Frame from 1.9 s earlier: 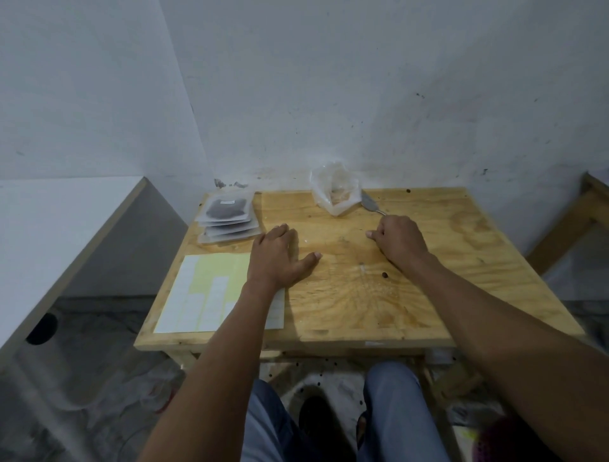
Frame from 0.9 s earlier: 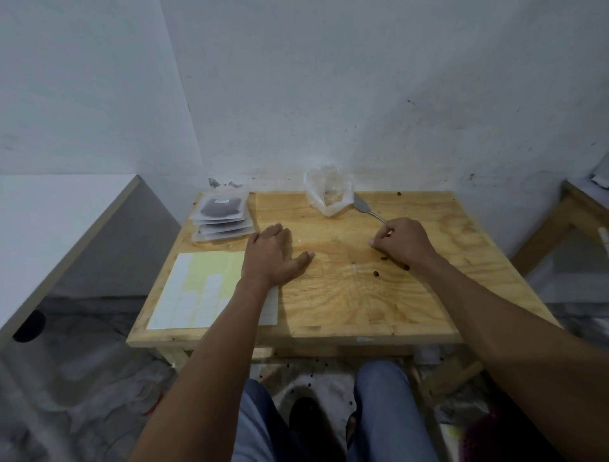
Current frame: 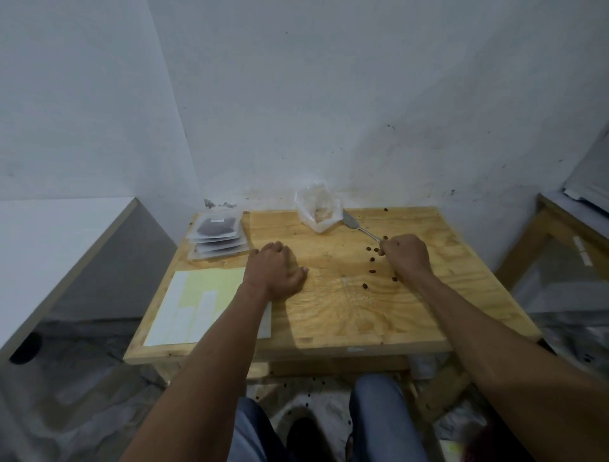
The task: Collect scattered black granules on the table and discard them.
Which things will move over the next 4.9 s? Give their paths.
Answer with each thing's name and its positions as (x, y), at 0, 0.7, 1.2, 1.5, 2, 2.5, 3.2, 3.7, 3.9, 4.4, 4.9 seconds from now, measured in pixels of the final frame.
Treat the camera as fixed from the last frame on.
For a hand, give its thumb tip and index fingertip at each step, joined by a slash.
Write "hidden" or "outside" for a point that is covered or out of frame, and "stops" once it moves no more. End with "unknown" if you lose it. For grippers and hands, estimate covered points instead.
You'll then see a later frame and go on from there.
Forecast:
left hand: (308, 267)/(286, 254) (355, 294)/(320, 243) stops
right hand: (384, 248)/(383, 260) (369, 249)/(376, 261) (381, 251)/(382, 255) (356, 274)/(382, 291) (357, 263)/(381, 282) (374, 265)/(375, 274) (383, 238)/(393, 247) (371, 244)/(386, 272) (360, 266)/(386, 283) (379, 243)/(376, 249) (377, 234)/(382, 257)

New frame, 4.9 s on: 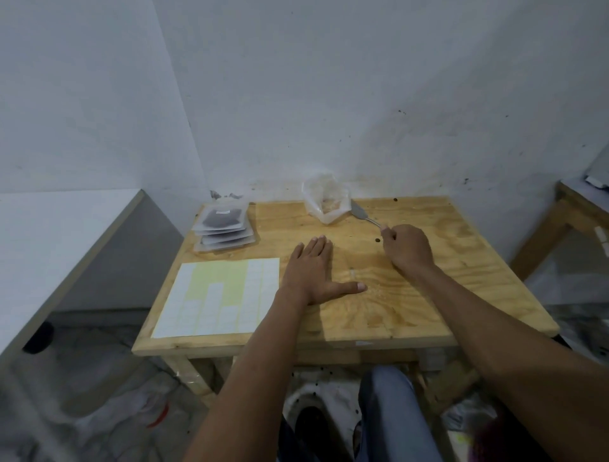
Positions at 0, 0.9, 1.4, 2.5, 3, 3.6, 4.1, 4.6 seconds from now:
black granules: (378, 240) hidden hidden (418, 226) hidden hidden hidden hidden
left hand: (362, 285)/(328, 237) (362, 283)/(327, 237) (362, 283)/(328, 238) (381, 271)/(346, 234) (391, 264)/(357, 222) stops
right hand: (386, 224)/(391, 249) (389, 229)/(381, 229) (383, 228)/(394, 245) (412, 217)/(412, 219) (391, 214)/(410, 236) (413, 208)/(410, 212) (407, 200)/(398, 202) (393, 197)/(401, 203)

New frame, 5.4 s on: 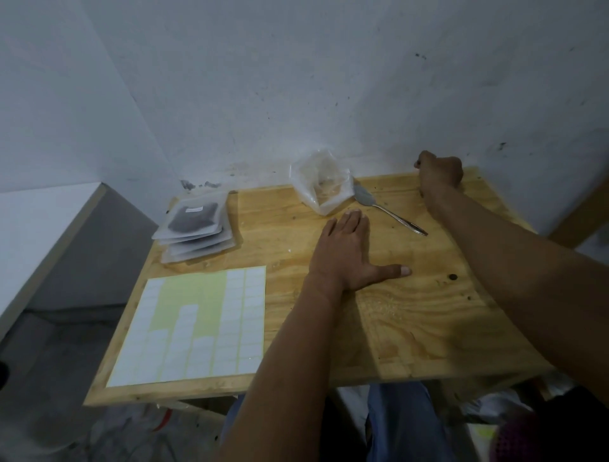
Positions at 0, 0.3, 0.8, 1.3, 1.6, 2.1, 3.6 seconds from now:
translucent white plastic bag: (322, 182) (322, 182) (322, 182) (322, 182) (322, 182) (322, 182) outside
black granules: hidden (454, 181) hidden hidden hidden (435, 202) hidden
left hand: (405, 266)/(362, 210) (404, 268)/(362, 212) (404, 271)/(356, 222) (399, 269)/(355, 226) (399, 266)/(355, 226) (332, 193)/(310, 176) outside
right hand: (424, 164)/(417, 169) (450, 172)/(442, 168) (446, 258)/(479, 275) (446, 261)/(466, 280) (468, 234)/(465, 246) (433, 190)/(428, 187) outside

